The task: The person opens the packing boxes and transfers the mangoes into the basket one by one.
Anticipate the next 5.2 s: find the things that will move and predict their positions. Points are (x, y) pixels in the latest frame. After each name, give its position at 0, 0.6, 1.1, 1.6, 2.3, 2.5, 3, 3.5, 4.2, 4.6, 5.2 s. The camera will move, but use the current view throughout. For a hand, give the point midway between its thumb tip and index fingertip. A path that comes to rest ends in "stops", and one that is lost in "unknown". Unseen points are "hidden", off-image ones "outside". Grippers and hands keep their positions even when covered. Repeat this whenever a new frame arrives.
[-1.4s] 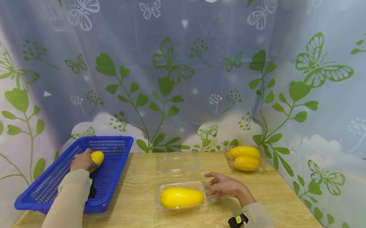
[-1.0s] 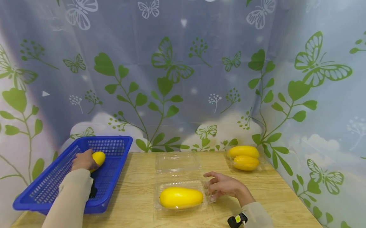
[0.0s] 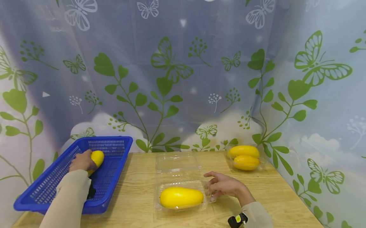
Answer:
yellow mango: (95, 161) (95, 163) (95, 164) (90, 168) stops
left hand: (97, 158) (97, 160) (102, 153) (125, 144) (144, 146) (150, 149) (149, 159) (149, 163) (170, 170) (179, 177) (187, 183)

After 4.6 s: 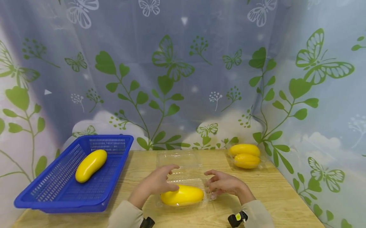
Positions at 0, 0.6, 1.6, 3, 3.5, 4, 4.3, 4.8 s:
yellow mango: (182, 195) (182, 195) (182, 195) (183, 187) (178, 180) (176, 179) (174, 178) (173, 177)
left hand: (180, 174) (187, 181) (187, 185) (186, 180) (181, 174) (179, 172) (177, 171) (176, 169)

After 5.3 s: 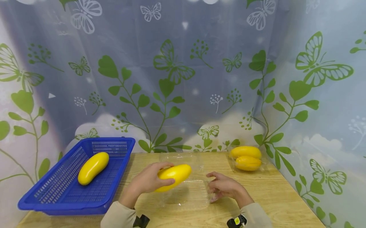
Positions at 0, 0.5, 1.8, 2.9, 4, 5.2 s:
yellow mango: (173, 177) (169, 174) (150, 165) (133, 159) (121, 155) (114, 152)
left hand: (176, 170) (172, 166) (155, 158) (140, 153) (128, 148) (121, 145)

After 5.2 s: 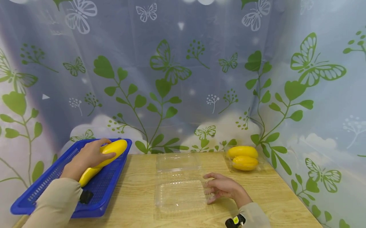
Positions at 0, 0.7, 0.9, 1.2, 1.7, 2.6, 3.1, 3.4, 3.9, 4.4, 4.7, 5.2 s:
yellow mango: (110, 153) (107, 155) (106, 156) (106, 157) (107, 160) (107, 163) (107, 165) stops
left hand: (117, 146) (115, 148) (114, 149) (114, 150) (113, 152) (115, 155) (115, 157) (113, 158) (114, 157) (115, 157) stops

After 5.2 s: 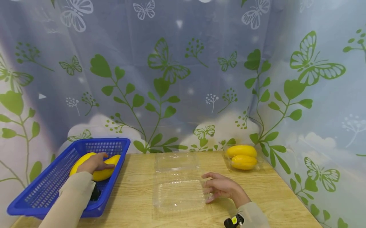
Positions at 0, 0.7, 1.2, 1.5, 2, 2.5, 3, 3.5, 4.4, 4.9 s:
open clear plastic clamshell box: (178, 184) (178, 184) (178, 184) (178, 184) (178, 184) (178, 184) (176, 183) (167, 183) (153, 181) (152, 182)
right hand: (202, 177) (202, 177) (202, 178) (202, 177) (202, 177) (201, 177) (199, 177) (191, 176) (176, 175) (177, 173)

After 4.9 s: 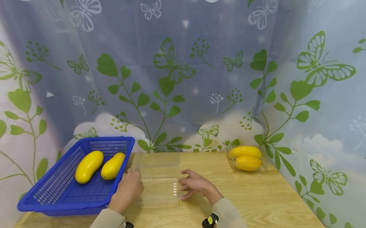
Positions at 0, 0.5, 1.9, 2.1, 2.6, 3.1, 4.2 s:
closed clear box of two mangoes: (247, 159) (247, 159) (246, 158) (244, 159) (237, 163) (228, 168) (215, 175)
left hand: (141, 176) (155, 169) (163, 175) (164, 175) (167, 173) (180, 169) (199, 173)
right hand: (181, 173) (206, 162) (261, 154) (259, 154) (251, 157) (242, 161) (231, 168)

